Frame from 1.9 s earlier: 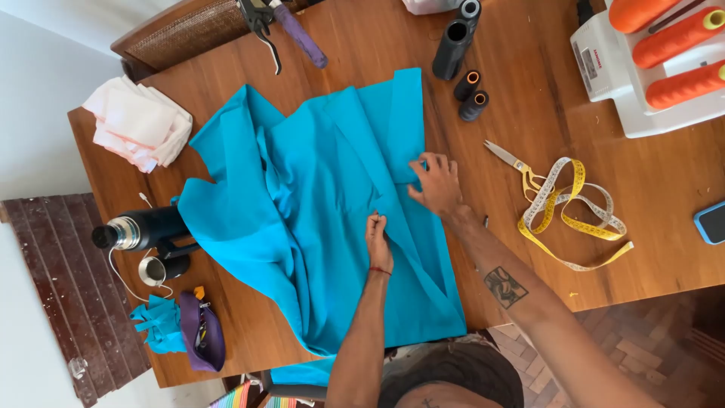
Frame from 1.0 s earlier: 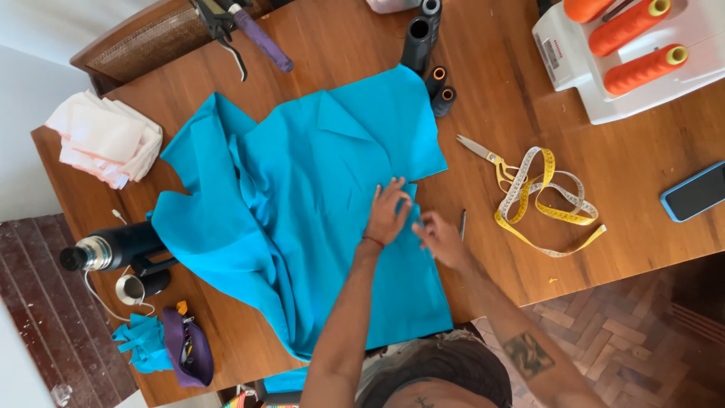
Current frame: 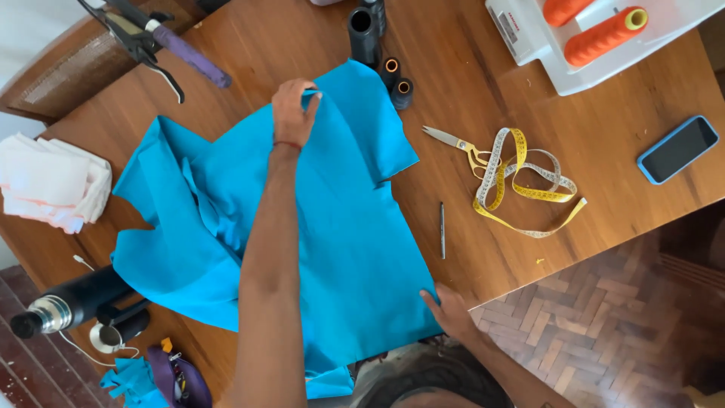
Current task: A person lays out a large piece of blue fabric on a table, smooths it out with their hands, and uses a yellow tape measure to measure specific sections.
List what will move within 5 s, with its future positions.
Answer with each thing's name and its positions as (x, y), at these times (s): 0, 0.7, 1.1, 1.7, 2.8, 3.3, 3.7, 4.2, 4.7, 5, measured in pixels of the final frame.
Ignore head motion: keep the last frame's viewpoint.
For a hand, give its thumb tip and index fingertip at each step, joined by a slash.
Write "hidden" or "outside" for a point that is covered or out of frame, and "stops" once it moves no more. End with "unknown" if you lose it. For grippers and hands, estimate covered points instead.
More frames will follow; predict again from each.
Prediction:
large blue fabric: (312, 232) (311, 226) (320, 223) (298, 229) (284, 227) (274, 244) (279, 242) (275, 234) (279, 230) (284, 230)
left hand: (321, 90)/(317, 88) (323, 94)/(319, 87) (330, 87)/(327, 78) (316, 208)/(290, 181) (365, 323)/(344, 293) (363, 321)/(338, 296) (370, 339)/(333, 304) (334, 222)/(321, 200) (226, 146)/(207, 143) (235, 158)/(219, 152)
right hand: (423, 292)/(423, 295) (427, 284)/(440, 284) (428, 302)/(442, 280) (438, 316)/(440, 308) (451, 298)/(465, 285) (386, 274)/(389, 252) (337, 286)/(330, 241) (328, 210)/(321, 181) (317, 179)/(313, 142) (293, 138)/(291, 96)

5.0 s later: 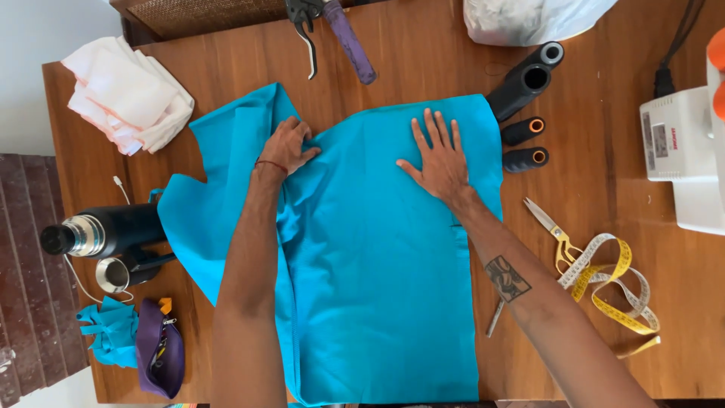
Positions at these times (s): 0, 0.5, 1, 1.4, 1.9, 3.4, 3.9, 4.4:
large blue fabric: (340, 244) (339, 241) (344, 238) (341, 237) (337, 239) (345, 230) (340, 228) (338, 227)
left hand: (318, 151)/(307, 139) (290, 145)/(271, 130) (376, 154)/(377, 122) (372, 157)/(366, 119) (294, 133)/(288, 128) (268, 115)/(256, 103) (311, 127)/(299, 120) (355, 166)/(344, 140)
right hand: (396, 160)/(412, 119) (393, 165)/(411, 119) (394, 156)/(410, 111) (398, 155)/(414, 107) (403, 159)/(413, 123) (398, 164)/(418, 118) (406, 152)/(426, 110) (416, 164)/(433, 126)

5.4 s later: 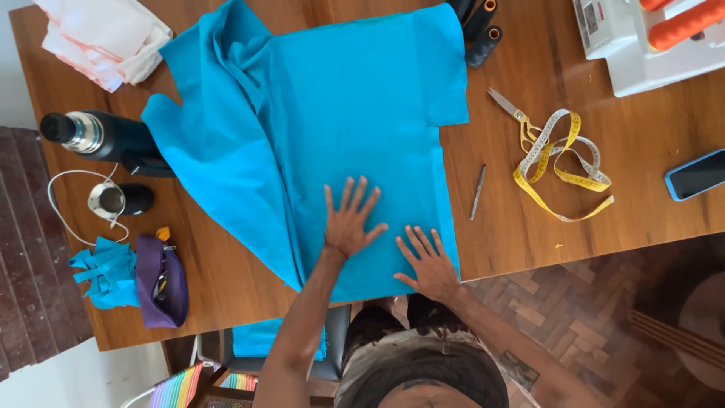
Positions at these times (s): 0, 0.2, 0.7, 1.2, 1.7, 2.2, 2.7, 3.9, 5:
yellow tape measure: (562, 164) (562, 164) (562, 164) (560, 160) (523, 158) (473, 189) (442, 147) (391, 96) (388, 98)
left hand: (389, 227)/(381, 190) (389, 269)/(386, 237) (388, 303)/(394, 289) (467, 260)/(463, 246) (483, 212)/(482, 207) (429, 239)/(423, 224) (400, 292)/(396, 288) (411, 280)/(410, 285) (410, 283)/(410, 289)
right hand: (392, 276)/(395, 239) (406, 282)/(411, 249) (473, 242)/(484, 228) (524, 206)/(518, 191) (530, 138)/(533, 122) (462, 215)/(460, 201) (466, 96)/(460, 86) (376, 16)/(378, 13) (373, 14)/(379, 4)

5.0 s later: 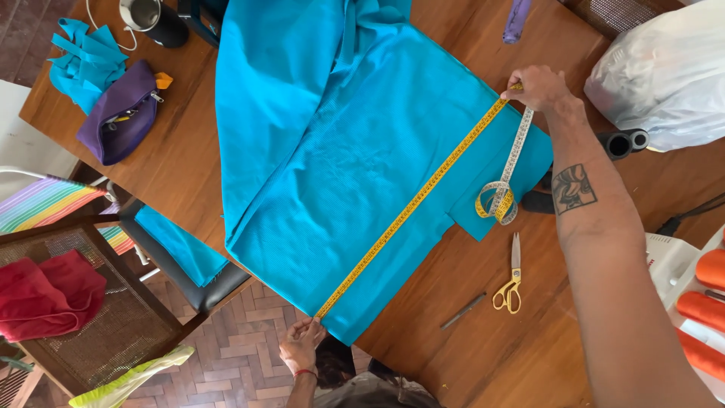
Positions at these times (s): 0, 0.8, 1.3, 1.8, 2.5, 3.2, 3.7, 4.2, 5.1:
large blue fabric: (357, 159) (357, 159) (357, 159) (357, 159) (357, 159) (346, 165) (350, 167) (358, 166) (347, 187)
yellow tape measure: (442, 170) (442, 173) (443, 181) (442, 219) stops
left hand: (318, 317)/(313, 319) (317, 319)/(313, 321) (311, 322)/(311, 326) (352, 327)/(359, 325) (294, 202)/(286, 194) (199, 151)/(204, 145) (232, 140)/(214, 142) (285, 104)/(266, 48) (111, 129)/(101, 145)
right hand: (499, 95)/(510, 92) (512, 79)/(505, 95) (507, 81)/(506, 82) (395, 305)/(360, 294) (335, 292)/(337, 268) (363, 283)/(366, 265) (375, 287)/(379, 272) (360, 275)/(383, 258) (396, 237)/(452, 217)

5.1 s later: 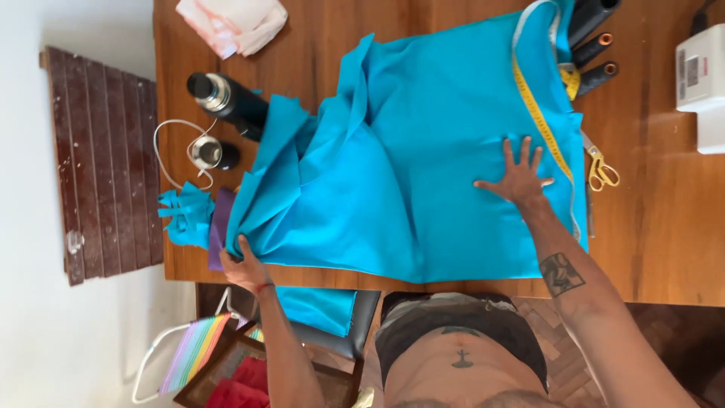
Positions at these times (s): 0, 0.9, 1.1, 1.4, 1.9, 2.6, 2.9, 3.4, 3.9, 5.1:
large blue fabric: (413, 170) (433, 157) (430, 149) (441, 135) (446, 139) (451, 141) (457, 146) (459, 140) (463, 135) (460, 151)
black thermos flask: (230, 103) (230, 103) (230, 103) (230, 103) (230, 103) (230, 103) (230, 103) (212, 83) (174, 53) (186, 59)
left hand: (240, 235)/(239, 251) (402, 201)/(386, 168) (405, 193)/(387, 160) (381, 184)/(354, 159) (341, 212)/(314, 201) (298, 196)/(297, 185) (276, 141)/(242, 143) (227, 93)/(210, 106) (192, 68)/(176, 76) (248, 205)/(245, 203)
right hand: (474, 183)/(506, 140) (479, 126)/(502, 95) (480, 96)/(508, 74) (504, 84)/(545, 52) (521, 79)/(558, 44) (443, 224)/(442, 205) (442, 222)/(444, 207) (444, 221)/(443, 207) (440, 219)/(441, 202) (501, 238)/(533, 206)

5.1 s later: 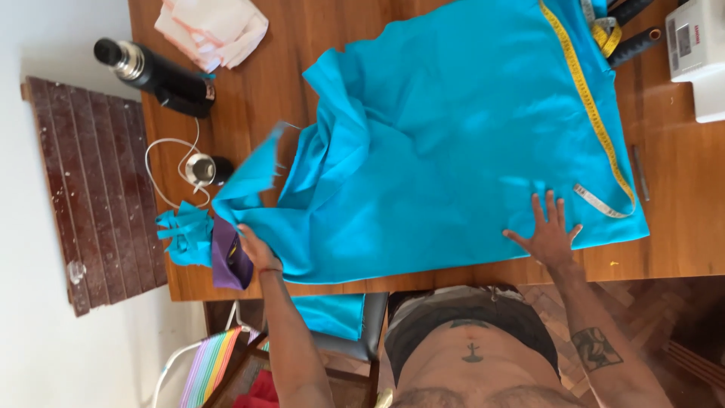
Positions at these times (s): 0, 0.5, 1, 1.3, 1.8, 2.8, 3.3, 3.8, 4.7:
large blue fabric: (453, 147) (448, 163) (448, 165) (447, 162) (449, 157) (439, 162) (455, 160) stops
left hand: (244, 223)/(241, 221) (203, 299)/(198, 296) (202, 312)/(196, 301) (209, 309)/(183, 322) (322, 247)/(307, 233) (300, 209)/(279, 200) (325, 204)/(299, 188) (313, 173)/(309, 182) (418, 245)/(406, 206)
right hand: (504, 231)/(533, 196) (506, 231)/(536, 195) (510, 237)/(544, 191) (512, 236)/(549, 190) (513, 233)/(548, 188) (607, 199)/(628, 195) (691, 204)/(653, 208) (635, 226)/(647, 224) (536, 164)/(559, 137)

